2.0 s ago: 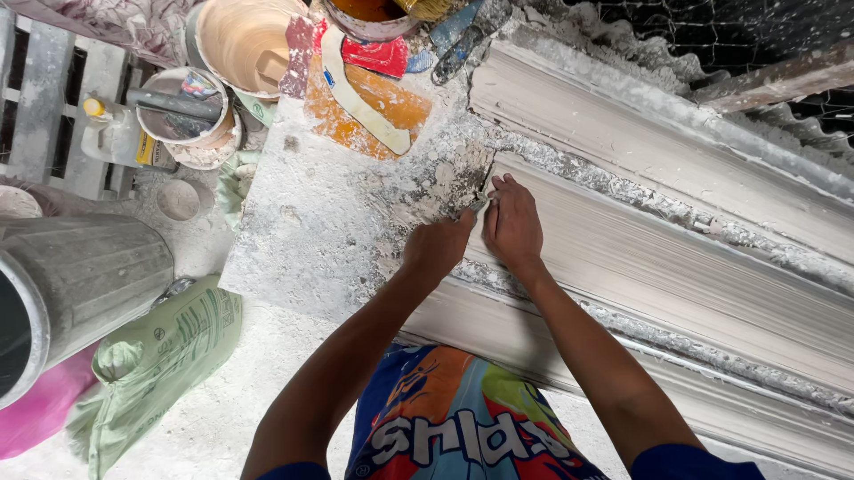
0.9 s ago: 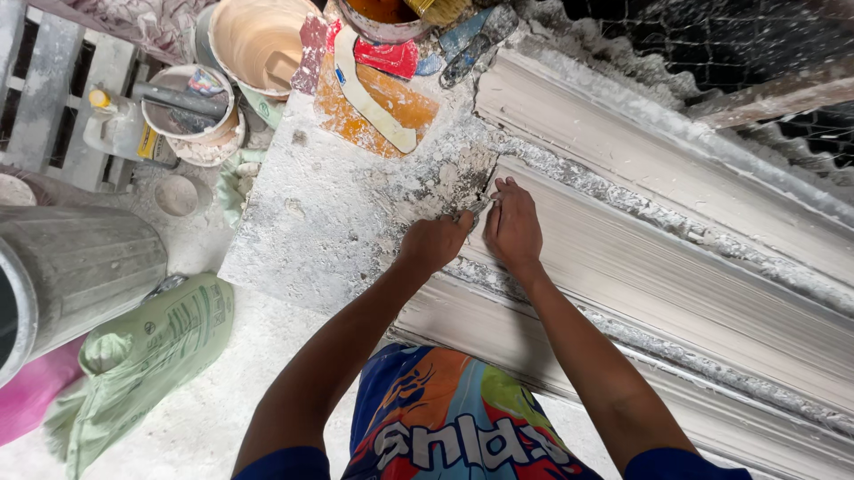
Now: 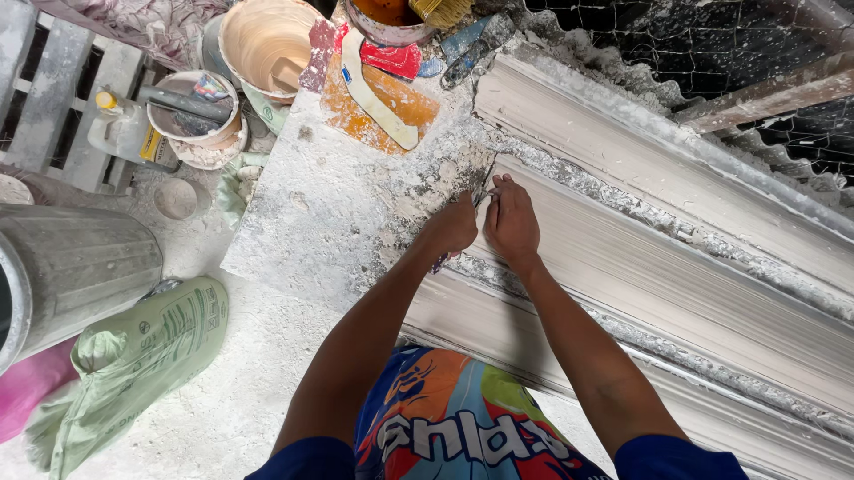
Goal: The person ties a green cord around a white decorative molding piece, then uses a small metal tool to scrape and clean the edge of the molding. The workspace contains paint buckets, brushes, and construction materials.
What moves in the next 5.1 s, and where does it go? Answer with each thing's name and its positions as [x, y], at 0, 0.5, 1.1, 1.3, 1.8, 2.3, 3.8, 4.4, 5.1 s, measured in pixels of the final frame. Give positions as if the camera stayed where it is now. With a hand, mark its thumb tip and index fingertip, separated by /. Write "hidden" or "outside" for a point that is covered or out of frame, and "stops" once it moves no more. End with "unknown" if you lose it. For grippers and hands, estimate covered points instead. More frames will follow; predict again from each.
small metal scraper tool: [476, 199] [457, 215] [458, 205] [467, 208] [488, 207] [482, 198] [464, 126] [470, 122] [473, 124]
left hand: [463, 221]/[461, 209] [446, 231]/[441, 224] [438, 223]/[444, 206] [444, 226]/[454, 210] [474, 224]/[468, 211] [470, 219]/[468, 200] [450, 155]/[448, 137] [464, 147]/[463, 136] [470, 151]/[466, 143]
right hand: [496, 199]/[494, 183] [492, 206]/[489, 202] [488, 228]/[485, 222] [486, 230]/[485, 225] [488, 226]/[487, 226] [485, 222]/[485, 224] [502, 133]/[525, 99] [479, 134]/[509, 87] [480, 132]/[506, 91]

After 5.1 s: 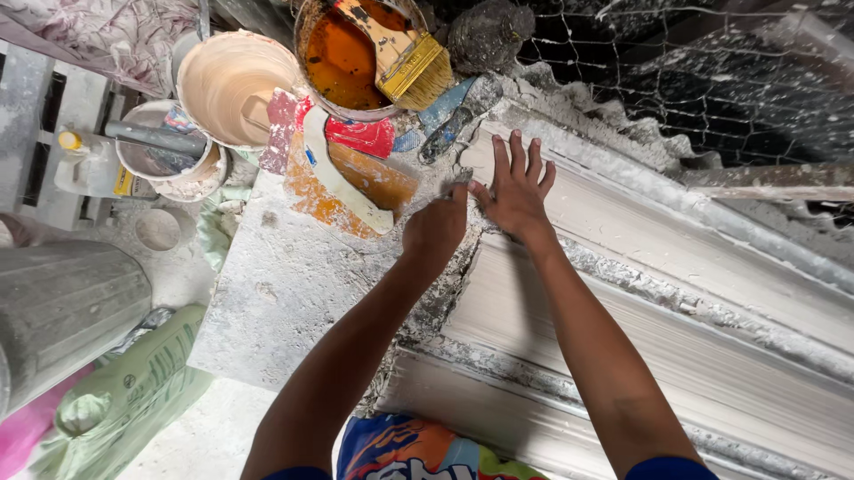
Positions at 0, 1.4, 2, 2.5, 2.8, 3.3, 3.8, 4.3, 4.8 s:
small metal scraper tool: [460, 177] [427, 190] [451, 159] [454, 168] [456, 169] [457, 170] [470, 149] [465, 159] [449, 167]
left hand: [457, 207]/[453, 196] [427, 213]/[417, 200] [437, 191]/[438, 172] [434, 192]/[436, 181] [434, 191]/[434, 181] [438, 192]/[436, 181] [457, 177]/[456, 172] [446, 184]/[443, 176] [439, 191]/[435, 180]
right hand: [468, 184]/[497, 137] [476, 153]/[471, 146] [461, 173]/[482, 166] [480, 160]/[485, 159] [482, 161]/[484, 174] [486, 147]/[487, 150] [488, 142]/[486, 142] [486, 140]/[484, 141] [476, 156]/[485, 167]

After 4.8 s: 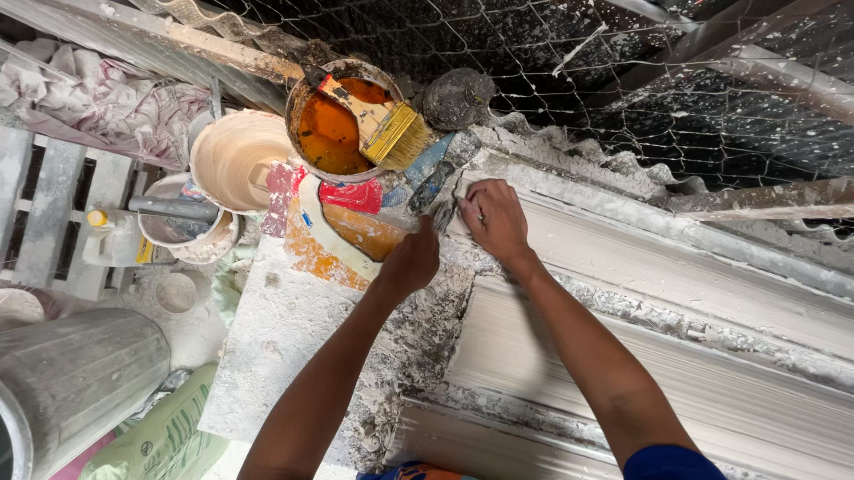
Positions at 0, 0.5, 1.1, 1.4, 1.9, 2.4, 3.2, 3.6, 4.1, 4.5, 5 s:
small metal scraper tool: [442, 213] [444, 202] [447, 199] [459, 191] [455, 195] [460, 185] [453, 175] [449, 169] [426, 229] [479, 157] [486, 165]
left hand: [434, 237]/[429, 226] [428, 238]/[429, 216] [433, 233]/[430, 218] [457, 221]/[447, 217] [444, 220]/[439, 214] [457, 205]/[450, 192] [465, 183]/[464, 173] [438, 186]/[434, 172] [431, 253]/[425, 248] [469, 178]/[465, 161] [468, 183]/[466, 164]
right hand: [465, 202]/[476, 210] [463, 222]/[468, 226] [459, 226]/[468, 231] [463, 223]/[473, 230] [468, 206]/[478, 213] [475, 208]/[479, 207] [467, 212]/[471, 209] [470, 203]/[471, 198] [459, 224]/[485, 205] [467, 221]/[488, 201] [472, 240]/[482, 238]

